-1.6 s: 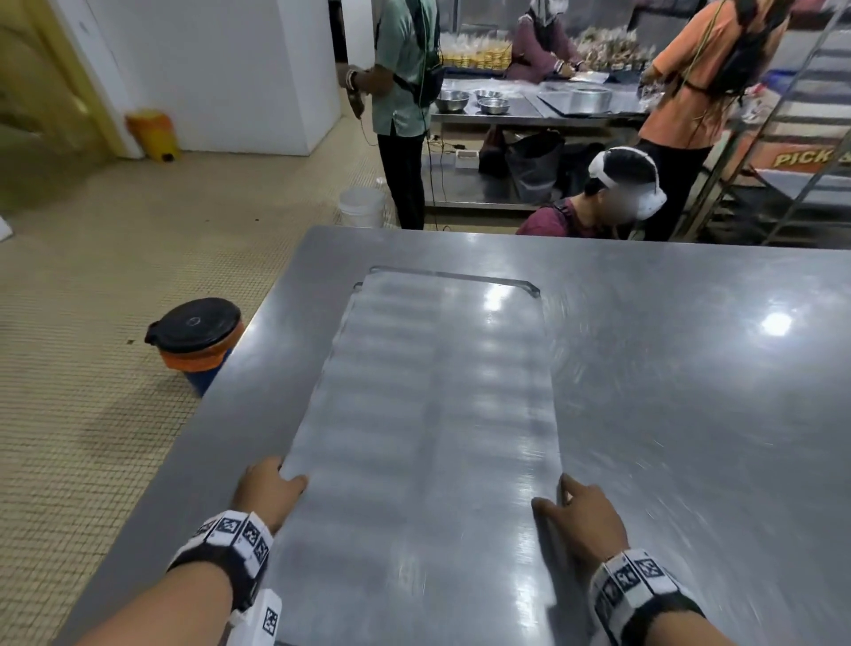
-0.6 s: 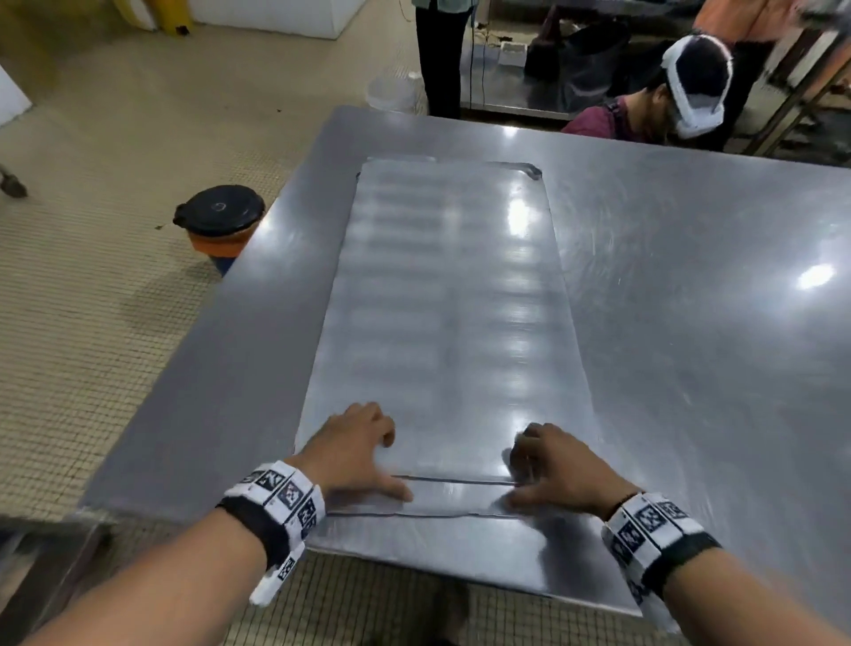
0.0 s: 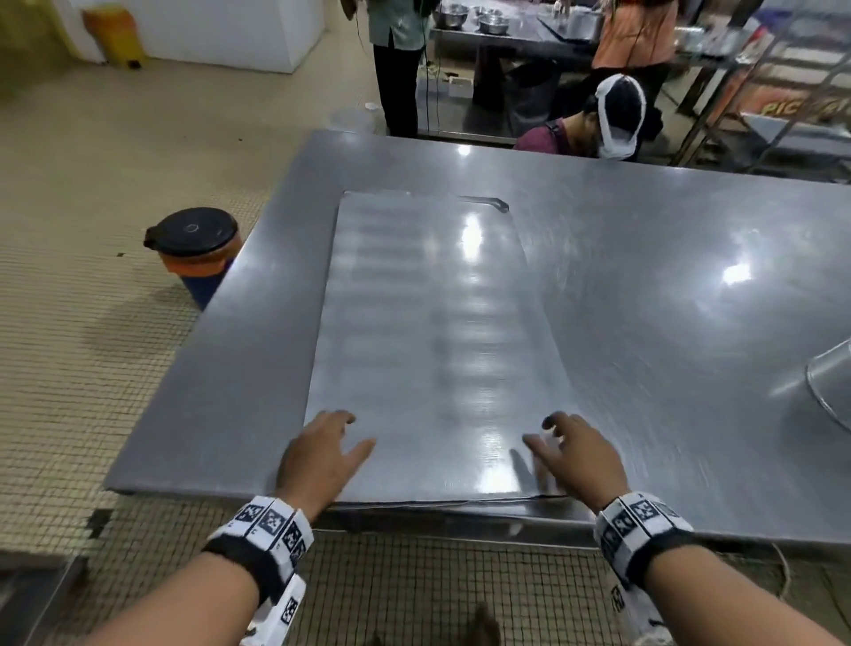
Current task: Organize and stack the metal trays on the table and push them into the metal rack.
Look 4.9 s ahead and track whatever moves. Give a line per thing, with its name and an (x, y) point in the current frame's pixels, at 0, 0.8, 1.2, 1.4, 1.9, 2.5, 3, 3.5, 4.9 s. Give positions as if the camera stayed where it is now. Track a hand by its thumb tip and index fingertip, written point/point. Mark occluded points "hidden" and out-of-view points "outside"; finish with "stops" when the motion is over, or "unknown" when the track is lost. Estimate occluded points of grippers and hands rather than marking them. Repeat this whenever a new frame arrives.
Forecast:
stacked flat metal trays: (433, 326) (488, 372) (496, 400) (494, 403) (508, 424) (461, 367) (8, 95) outside outside
left hand: (375, 441)/(356, 419) (393, 546)/(366, 530) (397, 522)/(380, 532) (387, 527)/(370, 542) (407, 549)/(369, 546) (320, 506)/(307, 512) outside unknown
right hand: (524, 437)/(540, 429) (639, 506)/(644, 466) (641, 508)/(666, 497) (632, 496)/(660, 497) (656, 492)/(678, 520) (616, 414)/(615, 416) (410, 229)/(397, 241) (179, 375)/(207, 370) outside

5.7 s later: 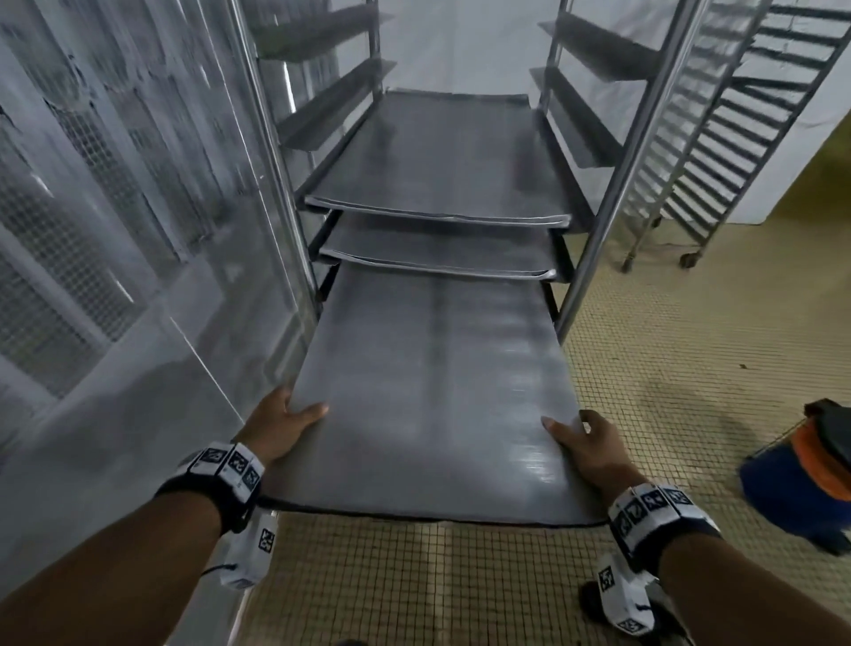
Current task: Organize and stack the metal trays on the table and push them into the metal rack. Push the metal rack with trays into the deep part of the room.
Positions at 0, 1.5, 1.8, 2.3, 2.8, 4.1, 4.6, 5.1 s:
stacked flat metal trays: (436, 366) (435, 289) (435, 295) (435, 293) (433, 292) (437, 292) (438, 291) (434, 278)
left hand: (328, 406)/(315, 404) (397, 346)/(379, 332) (421, 392)/(416, 362) (412, 377)/(411, 362) (375, 370)/(374, 346) (388, 305)/(385, 304) (380, 327)/(375, 300) (303, 252)/(277, 249)
right hand: (545, 417)/(565, 418) (472, 351)/(491, 345) (445, 393)/(450, 360) (461, 383)/(463, 363) (493, 385)/(497, 354) (491, 315)/(490, 305) (489, 316)/(494, 296) (581, 261)/(593, 281)

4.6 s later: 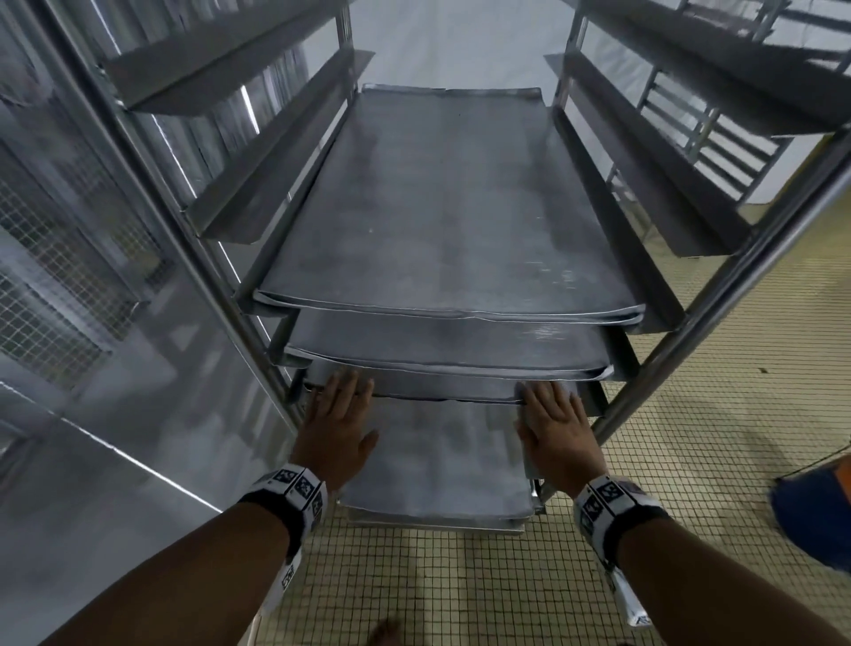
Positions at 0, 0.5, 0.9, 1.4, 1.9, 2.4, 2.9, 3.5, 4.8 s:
stacked flat metal trays: (449, 385) (448, 397) (448, 397) hidden hidden hidden hidden (437, 246) (410, 151)
tall wheeled metal tray rack: (449, 233) (449, 233) (460, 213) (465, 135) (480, 131) (488, 130) (466, 101) (440, 80) (412, 32)
left hand: (374, 435)/(365, 390) (257, 364)/(222, 351) (131, 89)/(126, 141) outside outside outside outside outside outside
right hand: (520, 420)/(522, 383) (661, 371)/(672, 389) outside/(816, 193) outside outside outside outside outside outside

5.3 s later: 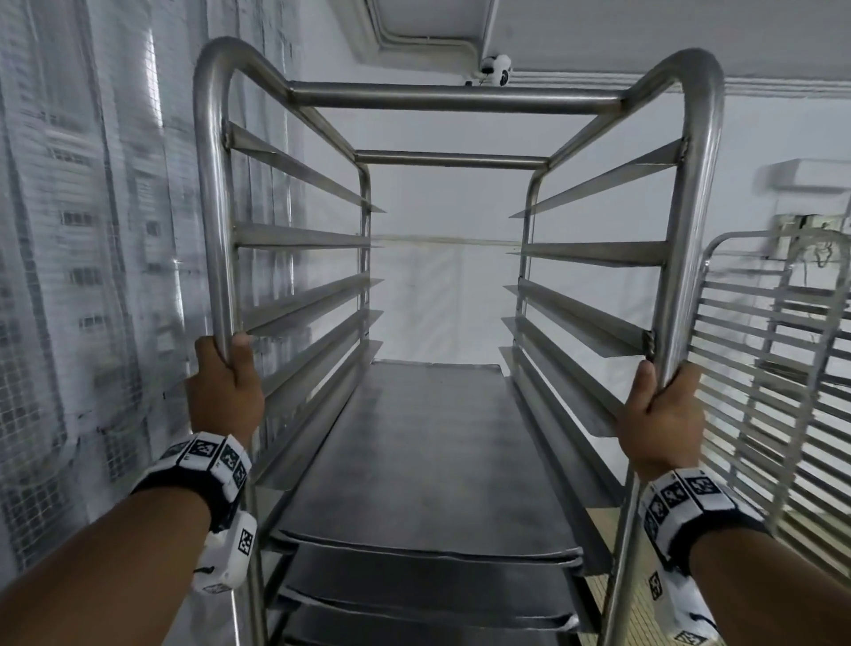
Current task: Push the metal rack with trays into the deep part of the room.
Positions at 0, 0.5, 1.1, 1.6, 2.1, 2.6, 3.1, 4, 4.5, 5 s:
stacked flat metal trays: (432, 634) hidden hidden (418, 412) (431, 396) (423, 379) (417, 369) (425, 363) stops
tall wheeled metal tray rack: (436, 420) (418, 367) (416, 352) (427, 333) (435, 325) (428, 318) (423, 312) (430, 308) stops
left hand: (233, 333)/(228, 353) (276, 317)/(272, 329) (302, 302)/(294, 314) (325, 293)/(319, 306) (342, 289)/(335, 299) (351, 285)/(345, 294) (354, 281)/(348, 290) (362, 280)/(355, 290) stops
right hand: (650, 367)/(668, 382) (587, 346)/(602, 365) (554, 333)/(571, 348) (541, 319)/(553, 332) (531, 310)/(541, 320) (521, 303)/(529, 312) (513, 298)/(520, 308) (509, 295)/(516, 305) stops

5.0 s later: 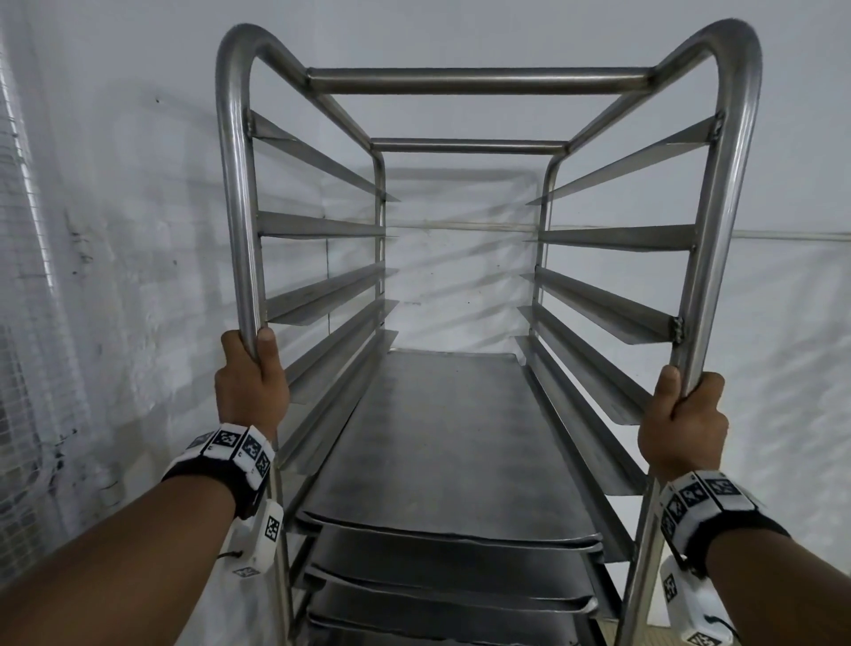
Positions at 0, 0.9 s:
stacked flat metal trays: (445, 618) outside
tall wheeled metal tray rack: (452, 410) (447, 430)
left hand: (260, 330)/(250, 351) (289, 336)/(232, 344)
right hand: (678, 374)/(692, 394) (645, 388)/(673, 408)

